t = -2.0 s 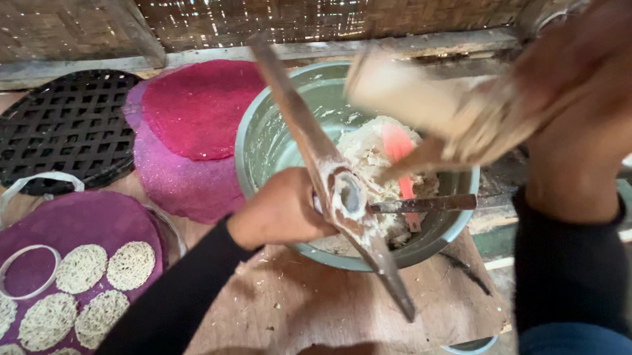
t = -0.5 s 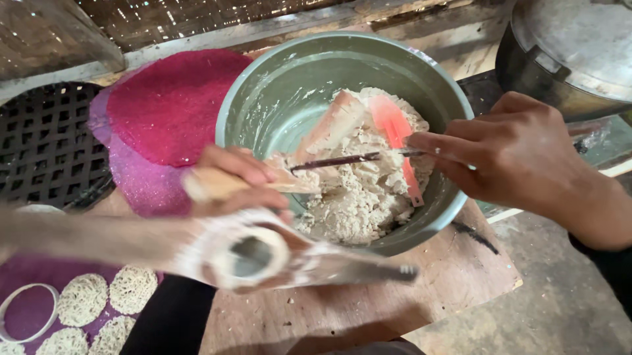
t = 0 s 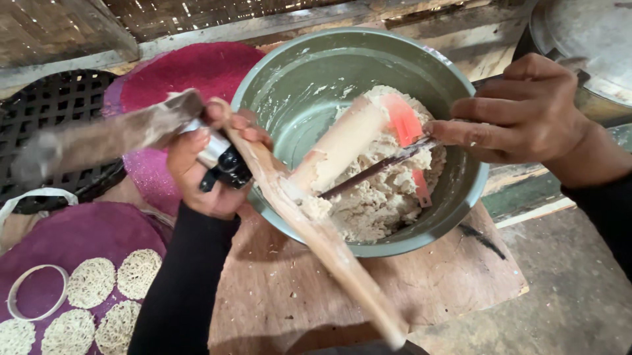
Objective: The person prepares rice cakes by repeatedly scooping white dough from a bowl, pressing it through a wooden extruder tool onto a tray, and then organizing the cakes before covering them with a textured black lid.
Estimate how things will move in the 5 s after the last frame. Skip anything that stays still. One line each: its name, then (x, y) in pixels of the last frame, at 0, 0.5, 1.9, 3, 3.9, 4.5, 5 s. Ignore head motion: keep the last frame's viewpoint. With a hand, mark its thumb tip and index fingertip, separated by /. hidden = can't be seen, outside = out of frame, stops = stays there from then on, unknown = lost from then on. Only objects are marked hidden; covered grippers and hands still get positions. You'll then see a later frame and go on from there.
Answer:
dark wooden extruder handle with metal barrel: (176, 123) (86, 147) (273, 167) (268, 156) (273, 156) (297, 159) (314, 142)
light wooden T-shaped plunger: (296, 207) (263, 141) (238, 118) (234, 115) (234, 118) (258, 114) (303, 109)
long dark metal knife: (400, 158) (412, 160) (384, 187) (373, 198) (360, 201) (444, 211) (439, 140)
left hand: (203, 140)/(218, 127) (157, 140)/(142, 113) (265, 129)/(247, 113) (266, 125)/(255, 113) (273, 127)/(261, 118) (306, 149)/(292, 125) (345, 162)/(312, 115)
right hand: (441, 138)/(423, 135) (410, 176)/(371, 160) (362, 195)/(350, 188) (410, 201)/(396, 192) (356, 207)/(355, 204) (474, 226)/(465, 202) (462, 161)/(464, 136)

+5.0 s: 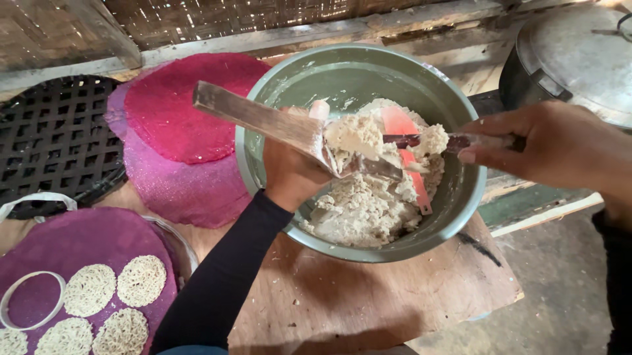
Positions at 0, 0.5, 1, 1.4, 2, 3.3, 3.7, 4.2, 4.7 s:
dark wooden extruder handle with metal barrel: (328, 143) (358, 151) (329, 128) (302, 114) (356, 141) (57, 85) outside outside outside
light wooden T-shaped plunger: (318, 110) (327, 105) (292, 100) (272, 94) (323, 95) (261, 142) (101, 328) outside outside
long dark metal knife: (449, 142) (532, 168) (342, 92) (403, 176) (438, 159) (469, 186) (212, 346) hidden hidden
left hand: (358, 163)/(326, 116) (362, 149)/(351, 127) (337, 116)/(318, 106) (317, 109)/(298, 101) (358, 142)/(354, 121) (140, 113)/(128, 62) outside outside outside
right hand: (470, 163)/(469, 140) (418, 162)/(418, 144) (393, 171)/(383, 116) (431, 221)/(421, 182) (460, 170)/(446, 159) (407, 193)/(413, 187) (126, 297)/(98, 325) outside/(12, 255) outside

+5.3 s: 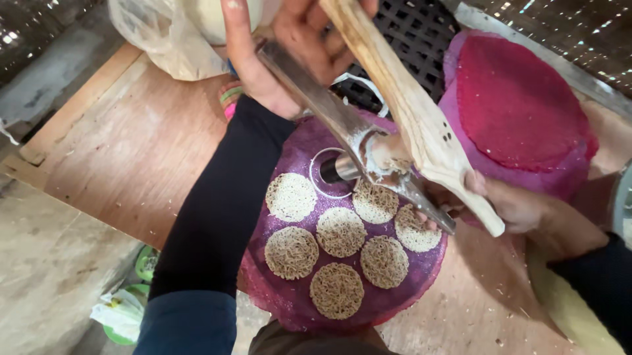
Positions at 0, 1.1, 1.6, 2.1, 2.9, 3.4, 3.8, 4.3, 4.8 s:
dark wooden extruder handle with metal barrel: (367, 153) (356, 165) (326, 148) (326, 156) (312, 137) (269, 152) (267, 153) (352, 157) (471, 176)
light wooden T-shaped plunger: (430, 133) (385, 147) (355, 137) (351, 143) (348, 102) (288, 115) (289, 116) (397, 144) (521, 176)
white plastic ring mold: (334, 173) (334, 173) (334, 173) (334, 173) (334, 173) (335, 179) (407, 147) (408, 161) (409, 174)
left hand: (216, 2)/outside (265, 64)/(283, 65) (232, 43)/(252, 51) (235, 61)/(252, 67) (361, 135)/(357, 108) (325, 153)/(306, 117) (323, 156)/(305, 119) (409, 162)/(396, 143) (397, 25)/(443, 56)
right hand: (465, 170)/(422, 188) (434, 163)/(415, 200) (403, 161)/(408, 193) (395, 166)/(407, 198) (393, 163)/(371, 156) (337, 195)/(341, 148) (398, 192)/(416, 129) (488, 172)/(472, 133) (546, 207)/(498, 218)

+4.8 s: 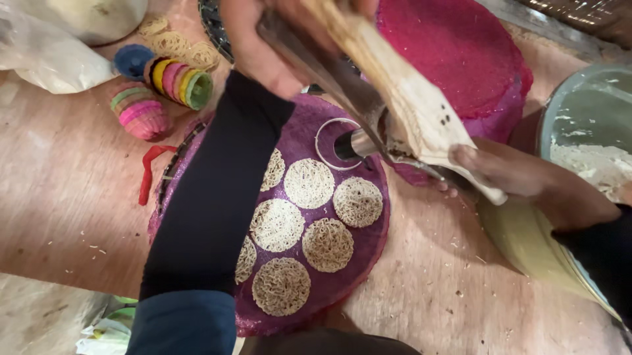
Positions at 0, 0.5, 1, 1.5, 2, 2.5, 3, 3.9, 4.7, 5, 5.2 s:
dark wooden extruder handle with metal barrel: (380, 128) (348, 130) (368, 135) (330, 134) (386, 102) (531, 251) outside outside outside outside outside
light wooden T-shaped plunger: (425, 118) (375, 121) (391, 117) (353, 117) (442, 88) outside outside outside outside outside outside
left hand: outside/(301, 4) (242, 16)/(265, 43) (264, 36)/(274, 62) (227, 34)/(241, 61) (389, 113)/(391, 107) (525, 206)/(532, 187) outside outside outside outside outside
right hand: (465, 146)/(433, 168) (404, 130)/(412, 173) (419, 124)/(459, 164) (380, 130)/(402, 157) (475, 129)/(482, 151) outside outside outside outside outside outside

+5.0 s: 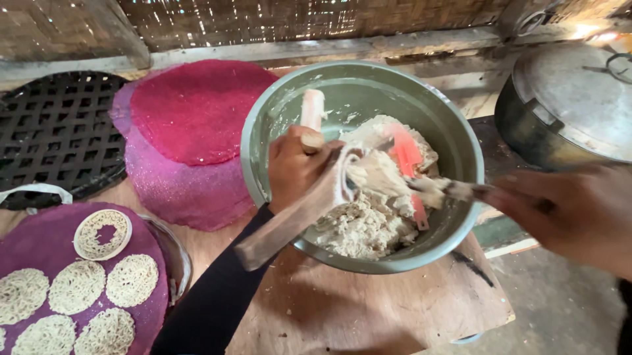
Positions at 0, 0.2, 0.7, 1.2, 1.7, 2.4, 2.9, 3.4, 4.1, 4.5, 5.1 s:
dark wooden extruder handle with metal barrel: (341, 176) (356, 172) (352, 152) (324, 142) (292, 121) outside (1, 323) (57, 291) (55, 198) (71, 194) (10, 201)
light wooden T-shaped plunger: (311, 128) (329, 131) (310, 120) (281, 118) (245, 108) (181, 305) (117, 263) (78, 260) (71, 165) (89, 171) (39, 179)
long dark metal knife: (464, 191) (418, 180) (386, 112) (402, 172) (418, 192) (416, 186) (416, 186) (416, 186) hidden hidden hidden
left hand: (341, 158)/(340, 144) (353, 160)/(354, 142) (361, 149)/(344, 127) (338, 147)/(322, 121) (317, 124)/(291, 95) (5, 202)/(49, 175) (28, 327)/(12, 303) (78, 307)/(74, 276) outside outside outside
right hand: (486, 206)/(490, 191) (428, 197)/(430, 176) (423, 189)/(418, 161) (433, 220)/(431, 194) (452, 217)/(444, 202) (251, 269)/(204, 297) (81, 307)/(129, 229) (62, 320)/(95, 234) (160, 154)/(179, 187) (164, 165)/(191, 184) (121, 178)/(150, 191)

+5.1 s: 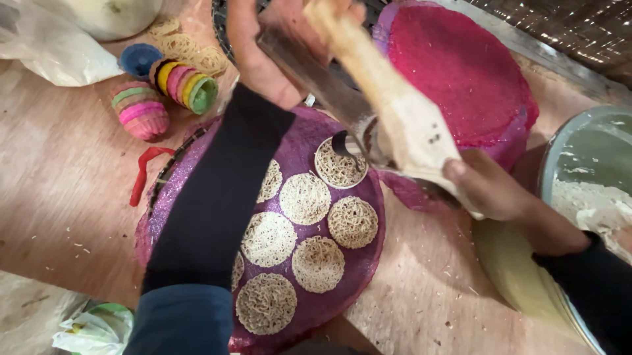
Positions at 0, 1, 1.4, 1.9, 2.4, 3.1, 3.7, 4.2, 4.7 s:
dark wooden extruder handle with metal barrel: (367, 133) (260, 122) (253, 122) (262, 128) (325, 121) (295, 124) (294, 117) (288, 120) (323, 86)
light wooden T-shaped plunger: (415, 133) (308, 87) (299, 81) (313, 98) (377, 95) (326, 108) (322, 101) (313, 106) (360, 80)
white plastic ring mold: (341, 162) (335, 161) (317, 150) (290, 146) stops
left hand: (266, 5)/outside (320, 142)/(289, 82) (308, 134)/(278, 79) (313, 126)/(294, 87) (191, 26)/(233, 31) (139, 30)/(182, 39) (156, 32)/(186, 40) (166, 18)/(188, 36) (208, 40)/(232, 23)
right hand: (451, 166)/(427, 177) (334, 186)/(337, 133) (320, 176)/(310, 133) (329, 144)/(311, 100) (424, 129)/(388, 165) (369, 110)/(366, 158) (351, 108)/(383, 148) (344, 115)/(376, 154) (375, 96)/(383, 142)

